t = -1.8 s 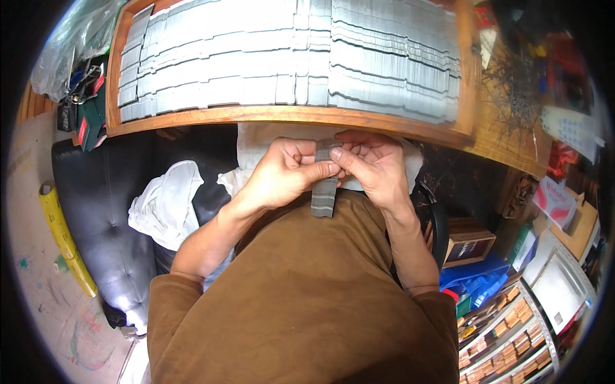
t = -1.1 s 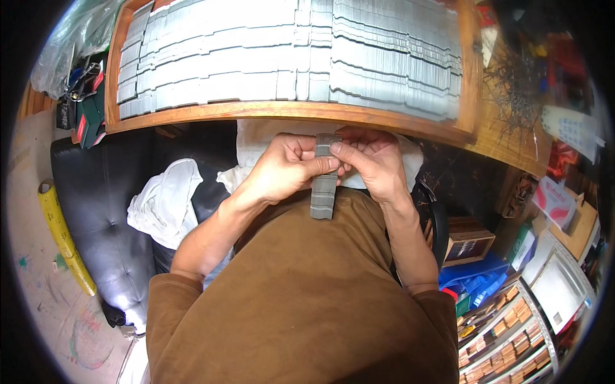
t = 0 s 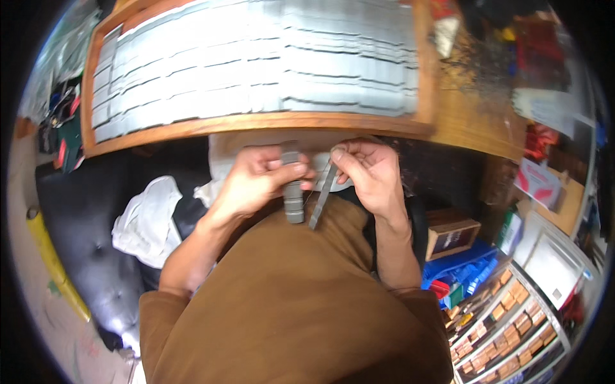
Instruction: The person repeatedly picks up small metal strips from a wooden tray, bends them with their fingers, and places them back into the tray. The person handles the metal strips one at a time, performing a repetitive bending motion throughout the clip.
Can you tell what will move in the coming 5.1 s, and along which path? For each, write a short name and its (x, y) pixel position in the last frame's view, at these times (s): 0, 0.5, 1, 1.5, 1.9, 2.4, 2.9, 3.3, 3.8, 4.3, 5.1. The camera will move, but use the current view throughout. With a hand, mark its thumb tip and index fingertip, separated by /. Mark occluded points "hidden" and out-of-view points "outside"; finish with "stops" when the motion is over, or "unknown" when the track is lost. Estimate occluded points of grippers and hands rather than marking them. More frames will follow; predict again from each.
stack of grey metal strips: (292, 185) (299, 188) (302, 196) (306, 181) (308, 176) (303, 185) (301, 186) (302, 182) (301, 181) (300, 196) (288, 183)
thin grey metal strip: (323, 192) (413, 203) hidden hidden hidden hidden hidden hidden hidden hidden hidden
left hand: (302, 166)/(304, 163) (315, 174)/(316, 170) (313, 176)/(317, 173) (316, 161)/(318, 161) (317, 159)/(321, 155) (316, 168)/(317, 165) (313, 165)/(316, 165) (312, 160)/(316, 156) (315, 159)/(316, 155) (312, 178)/(317, 174) (293, 184)/(302, 173)
right hand: (338, 154)/(333, 155) (444, 153)/(439, 144) (308, 157)/(308, 153) (311, 242)/(312, 230) (298, 229)/(297, 220) (324, 204)/(324, 195) (307, 150)/(302, 143) (308, 144)/(302, 137) (308, 143)/(302, 135) (306, 161)/(303, 161) (289, 184)/(290, 174)

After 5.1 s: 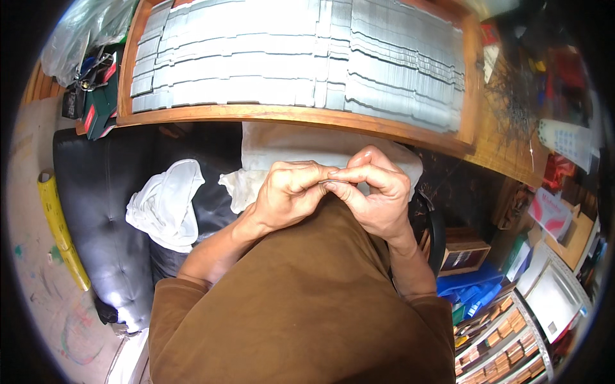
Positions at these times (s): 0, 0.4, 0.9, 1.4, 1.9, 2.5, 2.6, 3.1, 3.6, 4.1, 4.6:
stack of grey metal strips: (328, 181) (343, 178) (342, 185) (350, 178) (347, 194) (350, 189) (350, 187) (340, 167) (331, 165) (347, 188) (347, 178)
white towel: (322, 149) (322, 149) (322, 149) (370, 166) (327, 154) (323, 156) (321, 154) (361, 159) stops
left hand: (330, 183)/(342, 173) (344, 187)/(351, 175) (346, 191)/(351, 184) (363, 163)/(360, 164) (359, 189)/(368, 172) (359, 193)/(364, 181) (359, 192)/(365, 179) (332, 131)/(344, 135) (320, 136)/(337, 137) (359, 176)/(357, 169) (362, 165)/(359, 161)
right hand: (330, 182)/(333, 173) (345, 178)/(347, 162) (343, 186)/(346, 175) (409, 168)/(411, 166) (359, 179)/(366, 153) (366, 152)/(370, 139) (372, 149)/(377, 136) (349, 214)/(362, 196) (328, 209)/(326, 196) (332, 241)/(330, 228) (328, 237)/(329, 219)

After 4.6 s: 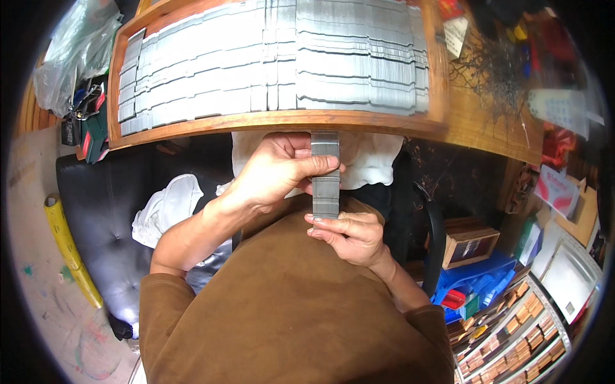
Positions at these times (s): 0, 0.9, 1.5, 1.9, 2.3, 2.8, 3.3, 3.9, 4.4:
stack of grey metal strips: (326, 176) (315, 179) (305, 149) (316, 195) (313, 184) (292, 181) (292, 183) (302, 185) (298, 186)
left hand: (336, 161)/(335, 157) (325, 186)/(333, 172) (319, 149)/(333, 128) (326, 198)/(343, 182) (326, 158)/(332, 159) (294, 183)/(302, 170) (294, 187)/(302, 175) (303, 190)/(310, 179) (304, 190)/(307, 178)
right hand: (315, 236)/(312, 219) (316, 181)/(320, 166) (308, 150)/(300, 125) (312, 201)/(318, 173) (322, 145)/(317, 148) (290, 185)/(288, 172) (287, 188)/(285, 175) (297, 189)/(296, 171) (303, 189)/(301, 179)

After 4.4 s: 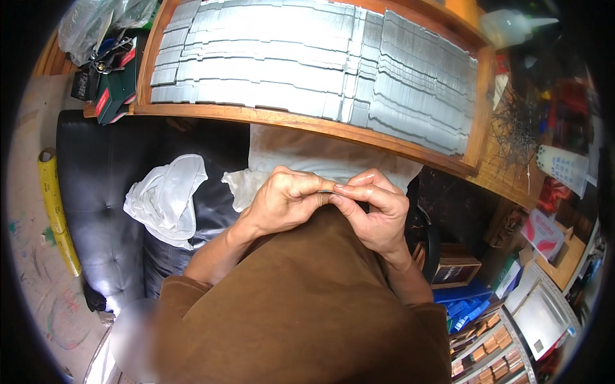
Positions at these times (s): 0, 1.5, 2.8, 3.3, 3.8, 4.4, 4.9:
left hand: (332, 198)/(338, 187) (333, 195)/(339, 185) (339, 199)/(342, 190) (350, 168)/(350, 165) (335, 191)/(345, 180) (335, 198)/(346, 185) (339, 197)/(348, 185)
right hand: (334, 198)/(336, 188) (347, 193)/(355, 192) (342, 196)/(349, 188) (349, 151)/(345, 151) (333, 191)/(337, 180) (334, 196)/(338, 185) (336, 195)/(341, 187)

